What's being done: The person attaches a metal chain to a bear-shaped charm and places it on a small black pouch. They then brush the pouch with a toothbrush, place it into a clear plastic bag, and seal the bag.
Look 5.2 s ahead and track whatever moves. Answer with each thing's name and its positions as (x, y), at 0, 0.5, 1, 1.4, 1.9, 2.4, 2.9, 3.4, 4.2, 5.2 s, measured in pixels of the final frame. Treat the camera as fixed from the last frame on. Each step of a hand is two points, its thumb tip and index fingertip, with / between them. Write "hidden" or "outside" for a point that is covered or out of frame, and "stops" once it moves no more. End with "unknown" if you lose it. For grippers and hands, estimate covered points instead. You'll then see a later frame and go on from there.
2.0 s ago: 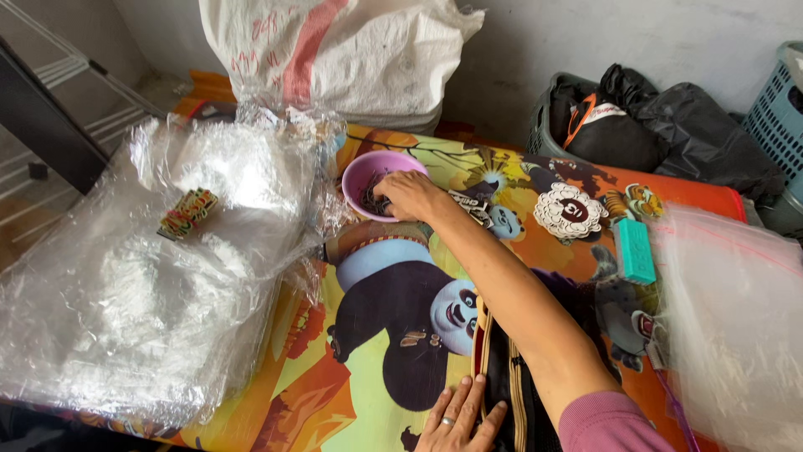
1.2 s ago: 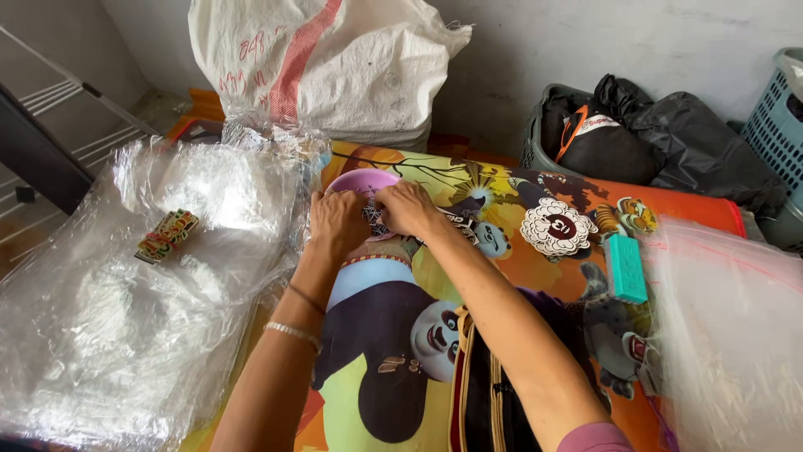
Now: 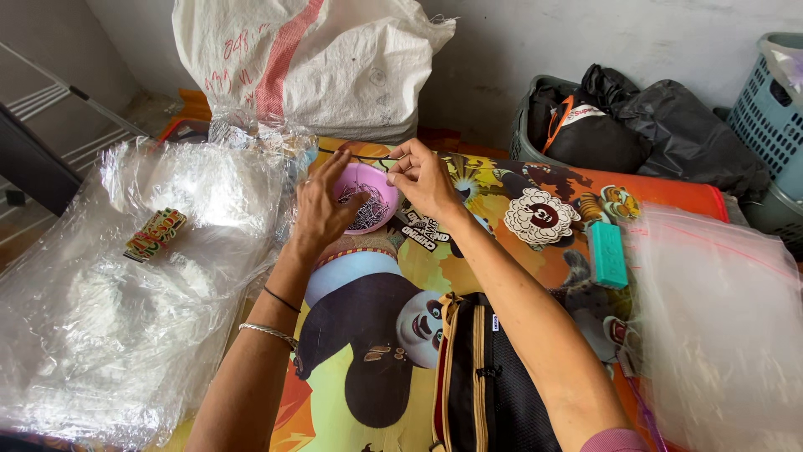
brown and white bear-shaped charm: (543, 217) (543, 217) (543, 217) (543, 217) (543, 217) (544, 216) (540, 213) (552, 209) (463, 374) (489, 412)
short metal ball chain: (388, 171) (402, 214) (506, 355) (529, 392) (511, 420) (511, 420) (511, 420) (511, 420) (511, 420) (522, 436)
left hand: (367, 191)/(349, 151) (389, 215)/(391, 212) (517, 370)/(514, 367) (546, 410)/(539, 403) (492, 370)/(494, 353) (531, 212)/(528, 201) (526, 216)/(515, 204) (539, 199)/(519, 192) (458, 386)/(439, 379) (526, 428)/(512, 419)
right hand: (394, 179)/(392, 156) (422, 222)/(417, 215) (526, 372)/(521, 366) (548, 422)/(541, 417) (556, 398)/(558, 382) (554, 217)/(567, 207) (546, 214)/(557, 206) (577, 199)/(575, 198) (513, 434)/(516, 405) (531, 445)/(527, 442)

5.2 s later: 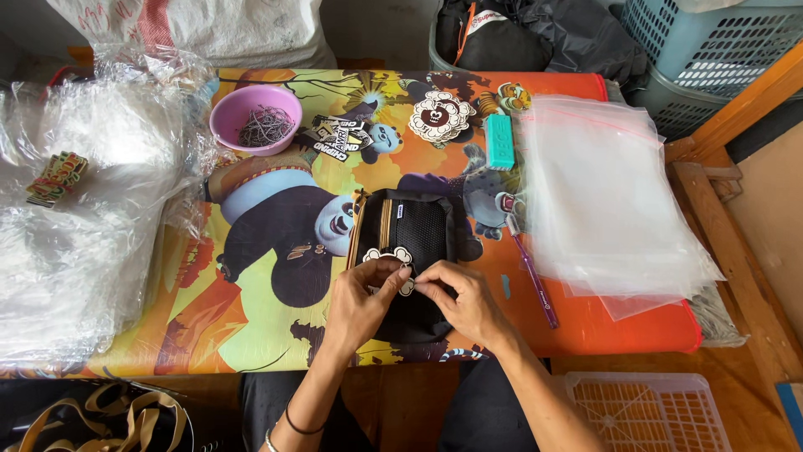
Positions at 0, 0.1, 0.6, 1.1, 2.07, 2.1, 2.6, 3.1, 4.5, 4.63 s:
brown and white bear-shaped charm: (388, 270) (390, 270) (392, 264) (391, 267) (397, 285) (398, 283) (391, 259) (387, 258) (388, 272) (388, 273)
left hand: (410, 269)/(404, 270) (404, 275)/(403, 274) (404, 276)/(399, 269) (393, 290)/(395, 240) (403, 295)/(394, 258) (404, 293)/(396, 254) (398, 278)/(409, 257) (396, 280)/(401, 261) (392, 277)/(394, 286) (391, 277)/(392, 285)
right hand: (416, 282)/(413, 281) (413, 286)/(410, 285) (408, 283)/(400, 269) (425, 267)/(424, 264) (425, 296)/(424, 294) (425, 295)/(424, 293) (412, 272)/(410, 270) (409, 274)/(409, 268) (407, 287)/(416, 265) (412, 282)/(420, 263)

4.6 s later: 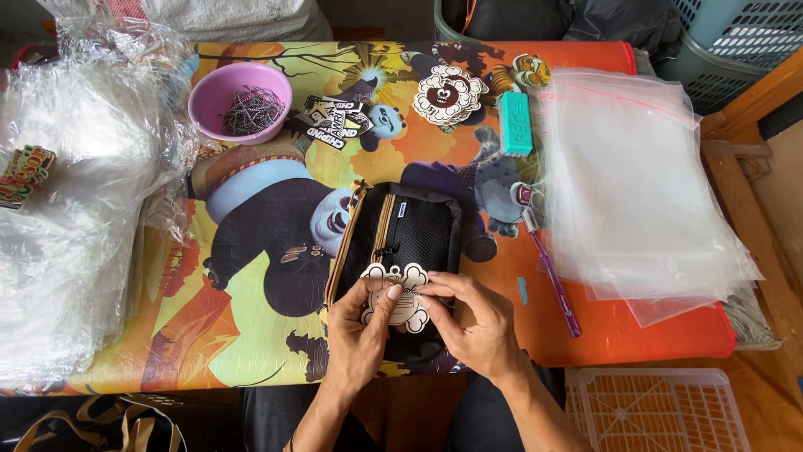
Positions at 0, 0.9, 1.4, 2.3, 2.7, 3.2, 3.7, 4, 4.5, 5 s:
brown and white bear-shaped charm: (395, 298) (395, 296) (390, 296) (393, 299) (395, 299) (397, 299) (399, 304) (401, 304) (407, 299) (413, 302)
left hand: (398, 289)/(399, 297) (400, 291)/(398, 297) (392, 287)/(395, 292) (401, 291)/(405, 289) (403, 294)/(409, 292) (404, 301)/(382, 279) (410, 306)/(398, 282) (409, 305)/(400, 283) (410, 301)/(406, 287) (408, 300)/(420, 297)
right hand: (422, 298)/(431, 277) (430, 298)/(444, 258) (433, 296)/(448, 260) (406, 307)/(417, 279) (415, 290)/(412, 284) (424, 293)/(425, 290) (421, 288)/(421, 288) (419, 289)/(419, 291) (417, 299)/(421, 275) (417, 302)/(418, 297)

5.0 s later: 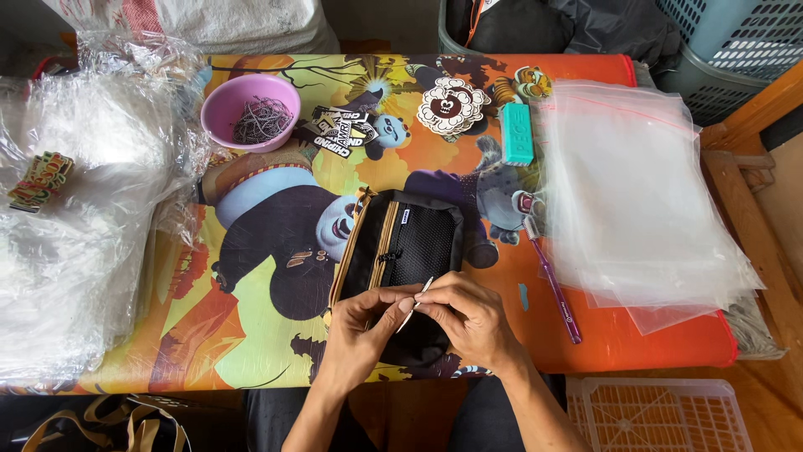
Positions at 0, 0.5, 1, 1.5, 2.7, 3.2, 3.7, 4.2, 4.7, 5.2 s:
brown and white bear-shaped charm: (415, 305) (405, 301) (403, 298) (405, 303) (410, 296) (416, 307) (414, 329) (413, 338) (411, 343) (411, 327)
short metal ball chain: (415, 301) (409, 291) (408, 293) (405, 296) (414, 301) (413, 299) (411, 300) (413, 299) (420, 296) (408, 277)
left hand: (411, 303)/(422, 300) (397, 297)/(401, 290) (403, 300)/(402, 283) (396, 299)/(394, 309) (410, 306)/(410, 303) (406, 306)/(408, 303) (400, 308)/(401, 310) (405, 310)/(405, 308) (421, 327)/(412, 306) (412, 302)/(410, 304)
right hand: (419, 304)/(420, 300) (413, 299)/(411, 291) (411, 302)/(409, 294) (411, 302)/(409, 302) (419, 307)/(421, 286) (418, 298)/(420, 286) (421, 297)/(410, 300) (422, 298)/(415, 303) (434, 274)/(426, 281) (440, 257)/(429, 253)

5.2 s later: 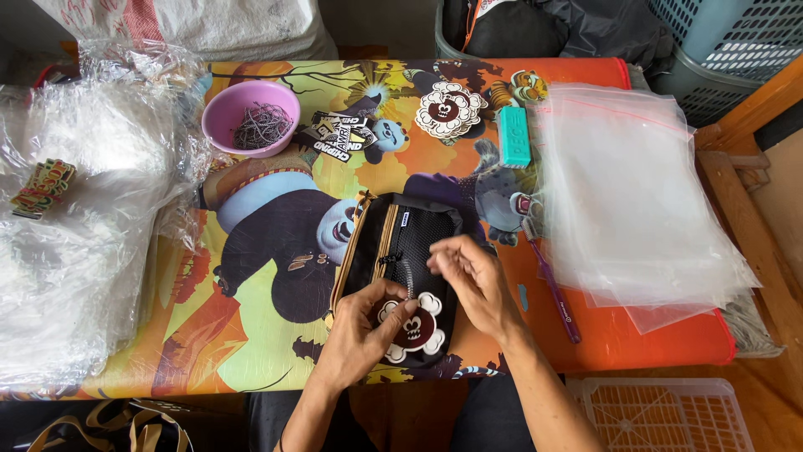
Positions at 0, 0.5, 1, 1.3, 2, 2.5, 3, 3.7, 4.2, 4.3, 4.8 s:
brown and white bear-shaped charm: (412, 329) (414, 328) (413, 337) (417, 330) (431, 323) (448, 315) (458, 325) (463, 302) (458, 328) stops
short metal ball chain: (409, 279) (401, 293) (416, 288) (410, 275) (421, 273) (426, 267) (427, 282) (426, 265) (422, 287) (423, 284) (427, 278)
left hand: (413, 303)/(411, 306) (404, 281)/(404, 284) (419, 277)/(416, 277) (423, 287)/(402, 272) (373, 302)/(343, 279) (375, 323)/(354, 287) (398, 304)/(393, 277) (401, 300)/(406, 276) (397, 295)/(403, 283) (402, 303)/(408, 271) (409, 297)/(407, 292)
right hand: (440, 259)/(429, 255) (413, 323)/(420, 313) (405, 305)/(408, 307) (416, 294)/(416, 296) (419, 282)/(420, 284) (429, 278)/(428, 278) (432, 292)/(429, 291) (435, 272)/(433, 272) (426, 297)/(425, 296) (429, 294)/(426, 293) (429, 287)/(430, 288)

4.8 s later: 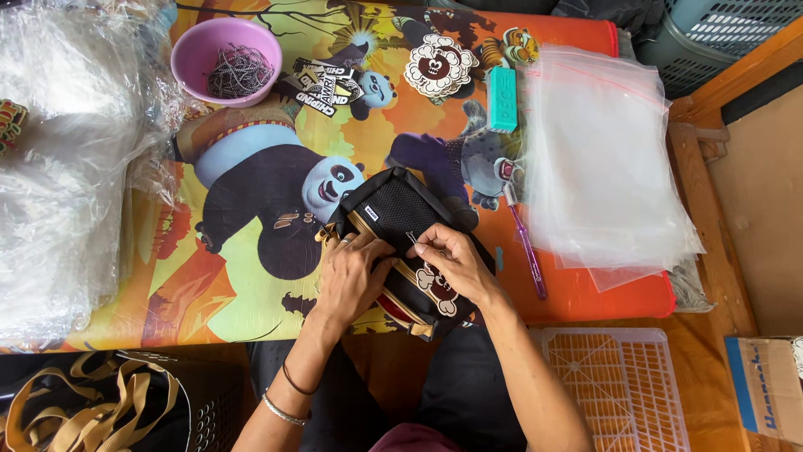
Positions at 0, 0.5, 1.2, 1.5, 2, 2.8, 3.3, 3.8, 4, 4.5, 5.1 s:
brown and white bear-shaped charm: (440, 286) (429, 294) (435, 292) (435, 297) (431, 295) (426, 293) (426, 292) (432, 294) (429, 293) (429, 290) (429, 286)
short metal ball chain: (413, 240) (396, 249) (402, 249) (400, 256) (396, 254) (394, 252) (396, 247) (400, 252) (398, 251) stops
right hand: (415, 248)/(415, 249) (403, 259)/(401, 261) (412, 260)/(410, 261) (409, 268)/(410, 268) (406, 266)/(407, 268) (399, 259)/(397, 263) (402, 254)/(400, 256) (410, 256)/(407, 260) (406, 259)/(405, 264) (405, 254)/(401, 255) (397, 252)/(393, 250)

